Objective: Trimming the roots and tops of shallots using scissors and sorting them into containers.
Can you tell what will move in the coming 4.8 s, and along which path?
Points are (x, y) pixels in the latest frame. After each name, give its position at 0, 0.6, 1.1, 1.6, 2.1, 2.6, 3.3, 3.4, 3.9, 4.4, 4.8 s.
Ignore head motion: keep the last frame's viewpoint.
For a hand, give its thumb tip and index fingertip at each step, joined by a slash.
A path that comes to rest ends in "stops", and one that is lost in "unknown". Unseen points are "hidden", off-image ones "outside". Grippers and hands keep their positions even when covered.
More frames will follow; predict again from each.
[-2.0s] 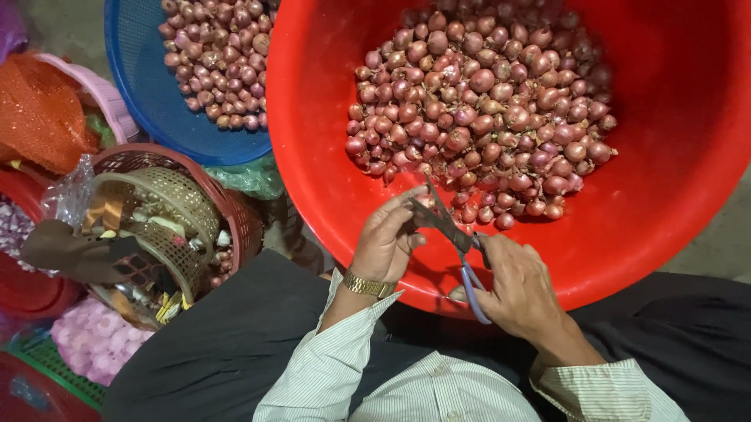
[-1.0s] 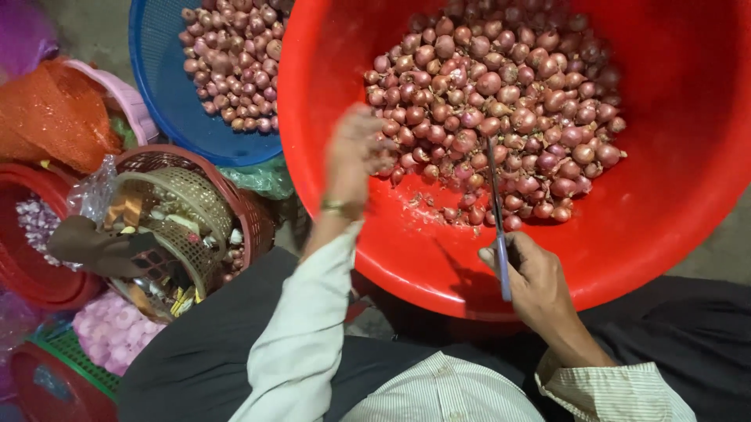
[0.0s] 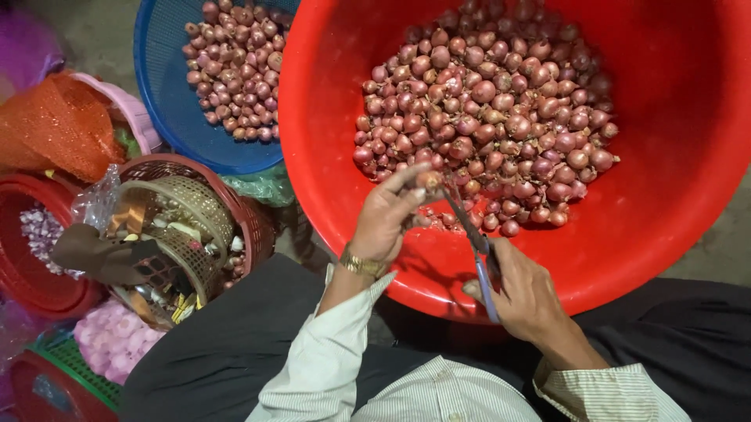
scissors with purple handles: (476, 240) (463, 243) (467, 243) (465, 244) (475, 245) (471, 243) (468, 243) (470, 240) (476, 249) (488, 234) (495, 228)
small red shallot: (428, 181) (422, 216) (427, 217) (430, 204) (435, 211) (433, 219) (432, 203) (435, 205) (440, 211) (316, 131) (213, 65)
left hand: (422, 191)/(426, 162) (426, 216)/(423, 199) (432, 220)/(428, 199) (417, 209)/(418, 194) (429, 214)/(426, 198) (423, 215)/(428, 203) (416, 209)/(415, 196) (426, 215)/(418, 193) (434, 216)/(430, 199) (397, 189)/(403, 188) (296, 94)/(317, 71)
right hand: (463, 286)/(485, 259) (463, 282)/(481, 266) (467, 281)/(491, 266) (452, 286)/(485, 254) (473, 280)/(487, 263) (474, 281)/(489, 259) (449, 291)/(487, 250) (450, 289)/(489, 251) (469, 281)/(478, 281) (484, 261)/(485, 274) (488, 257)/(492, 267)

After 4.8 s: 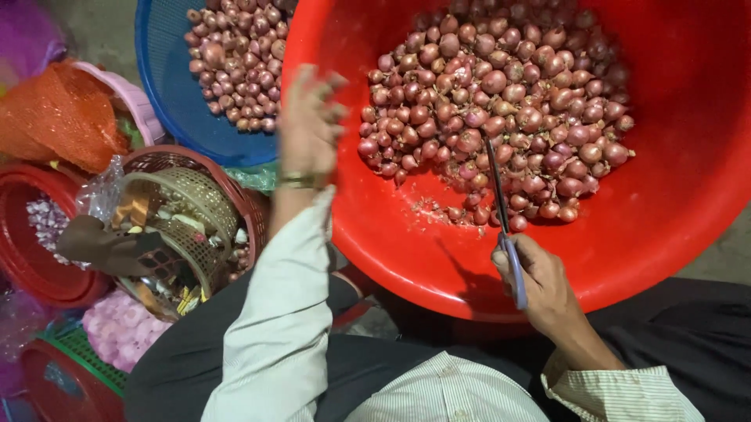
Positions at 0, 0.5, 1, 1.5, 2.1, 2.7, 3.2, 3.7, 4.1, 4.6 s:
scissors with purple handles: (503, 225) (496, 220) (485, 236) (468, 242) (470, 242) (477, 247) (476, 243) (480, 243) (497, 235) (481, 239)
small red shallot: hidden hidden (426, 153) (424, 192) (427, 205) (424, 189) (412, 211) (415, 212) (309, 157) (414, 180)
small red shallot: hidden hidden (425, 188) hidden hidden hidden (430, 197) (438, 201) (270, 89) hidden
left hand: (299, 84)/(321, 61) (424, 160)/(414, 158) (427, 154)/(428, 147) (433, 210)/(427, 180) (439, 222)/(438, 196) (419, 195)/(419, 168) (436, 209)/(427, 181) (441, 216)/(430, 187) (290, 135)/(300, 110) (408, 189)/(411, 161)
right hand: (496, 255)/(500, 265) (487, 252)/(495, 262) (478, 267)/(487, 268) (462, 284)/(490, 257) (465, 284)/(490, 262) (471, 279)/(488, 274) (465, 287)/(493, 262) (476, 274)/(496, 272) (490, 274)/(507, 275) (474, 282)/(488, 268)

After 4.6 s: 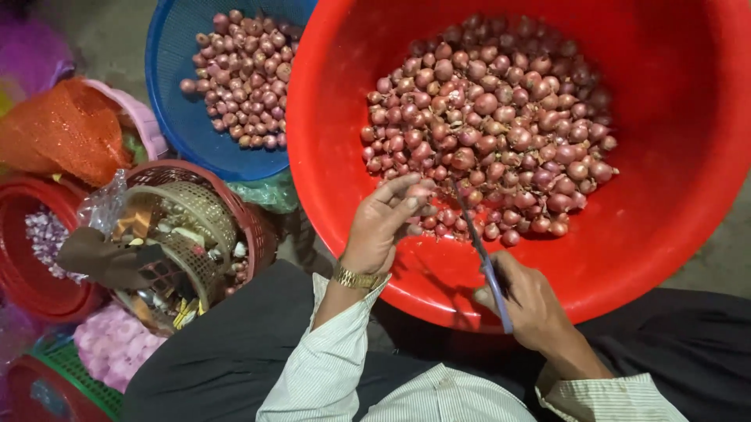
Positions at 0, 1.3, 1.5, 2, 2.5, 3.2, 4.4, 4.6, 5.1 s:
scissors with purple handles: (481, 252) (481, 257) (479, 262) (473, 258) (475, 260) (497, 247) (494, 245) (485, 250) (471, 262)
small red shallot: (418, 193) (437, 227) (429, 217) (435, 215) (431, 212) (362, 169) hidden hidden hidden
large red shallot: hidden hidden hidden hidden hidden hidden (434, 180) (426, 192) (427, 228)
large purple shallot: hidden hidden hidden hidden hidden hidden hidden (424, 223) (408, 239)
left hand: (412, 201)/(415, 175) (443, 233)/(439, 212) (419, 222)/(425, 200) (441, 231)/(429, 203) (431, 222)/(425, 199) (351, 172)/(366, 157) (438, 199)/(445, 167) (426, 202)/(430, 171) (429, 240)/(427, 208)
right hand: (474, 294)/(488, 280) (476, 285)/(486, 289) (471, 307)/(485, 283) (458, 305)/(488, 277) (467, 295)/(486, 290) (486, 280)/(497, 277) (481, 277)/(493, 281) (475, 287)/(484, 291) (461, 310)/(479, 284)

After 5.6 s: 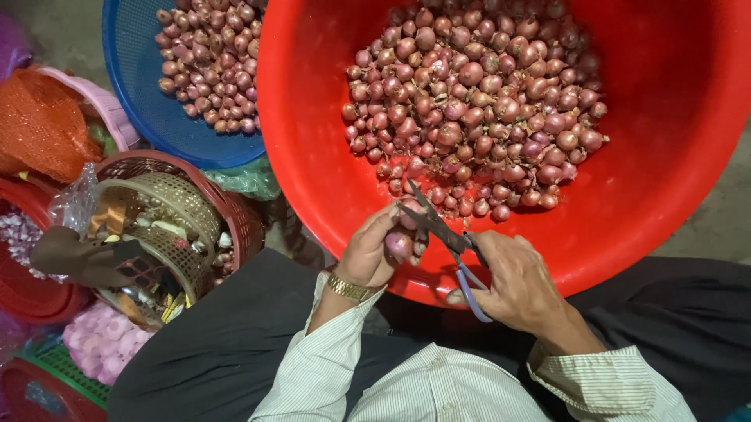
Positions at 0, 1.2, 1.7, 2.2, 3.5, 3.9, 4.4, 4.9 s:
scissors with purple handles: (454, 243) (459, 245) (460, 245) (459, 244) (466, 236) stops
large red shallot: (411, 215) (411, 205) (402, 202) (404, 203) (212, 105) hidden hidden hidden
large purple shallot: (399, 245) (405, 240) (392, 233) (384, 220) (279, 171) (408, 185) (403, 186) (419, 197)
left hand: (393, 208)/(413, 212) (413, 217)/(412, 186) (395, 213)/(398, 184) (401, 217)/(398, 191) (260, 156)/(277, 129) (416, 207)/(410, 162) (397, 197)/(401, 162) (425, 211)/(418, 176)
right hand: (438, 296)/(468, 251) (457, 278)/(474, 270) (458, 278)/(473, 267) (445, 294)/(473, 259) (465, 274)/(480, 267) (463, 287)/(474, 262) (459, 282)/(474, 258) (451, 278)/(480, 251)

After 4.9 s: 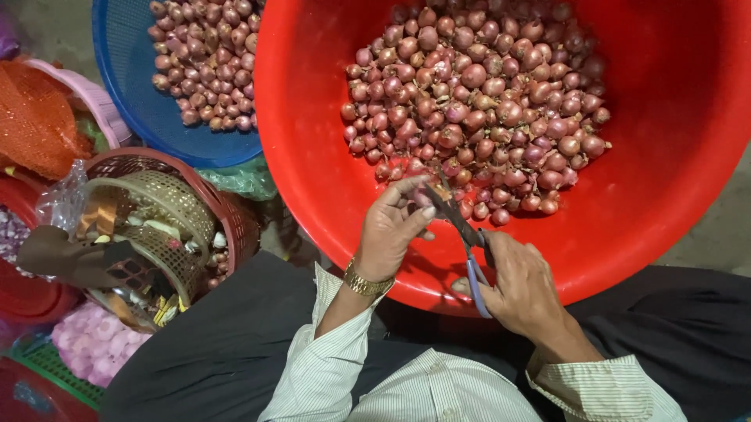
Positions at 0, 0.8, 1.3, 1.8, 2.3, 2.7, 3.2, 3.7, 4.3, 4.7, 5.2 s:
scissors with purple handles: (467, 234) (465, 243) (464, 244) (465, 244) (466, 237) (466, 243) (463, 242) (468, 240) (512, 217) (504, 217) (486, 226)
large purple shallot: (422, 197) (427, 204) (412, 197) (423, 208) (420, 206) (423, 201) (417, 197) (414, 205) (206, 68) hidden hidden
left hand: (428, 211)/(421, 175) (436, 219)/(418, 193) (401, 201)/(411, 172) (416, 204)/(420, 173) (433, 218)/(419, 176) (431, 216)/(416, 181) (414, 212)/(418, 172) (409, 201)/(423, 175) (277, 111)/(302, 89) (400, 197)/(391, 192) (414, 179)/(424, 155)
right hand: (452, 280)/(482, 253) (457, 282)/(477, 273) (449, 299)/(477, 261) (461, 280)/(478, 265) (453, 279)/(487, 253) (464, 279)/(485, 267) (449, 288)/(482, 252) (458, 284)/(483, 258) (492, 248)/(498, 257) (485, 249)/(495, 253) (472, 264)/(481, 260)

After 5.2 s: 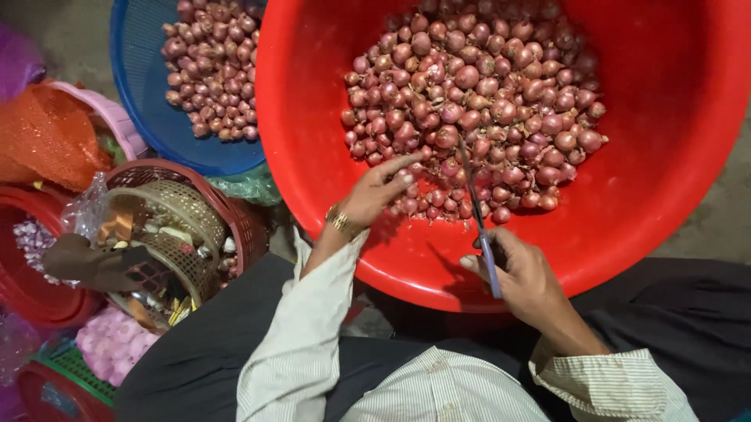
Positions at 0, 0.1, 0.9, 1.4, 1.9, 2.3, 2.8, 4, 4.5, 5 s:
scissors with purple handles: (480, 223) (472, 231) (456, 241) (457, 244) (509, 203) (529, 201) (477, 229) (453, 237) (456, 234) (467, 224)
small red shallot: hidden hidden (411, 214) (421, 215) (454, 236) (470, 240) (424, 212) (408, 244) (406, 243) hidden
small red shallot: hidden hidden (388, 223) (394, 228) (396, 228) (399, 229) (401, 229) (414, 208) (416, 212) (324, 170)
left hand: (410, 180)/(419, 157) (404, 183)/(408, 151) (423, 224)/(409, 205) (429, 228)/(416, 206) (447, 234)/(457, 217) (453, 238)/(457, 207) (442, 229)/(431, 200) (406, 215)/(425, 208) (411, 207)/(421, 215) (305, 155)/(318, 139)
right hand: (467, 260)/(477, 256) (464, 265)/(472, 260) (445, 286)/(465, 261) (452, 280)/(465, 273) (466, 249)/(480, 227) (476, 242)/(485, 220) (470, 264)/(472, 248) (445, 280)/(474, 242) (460, 271)/(476, 256) (463, 260)/(476, 258)

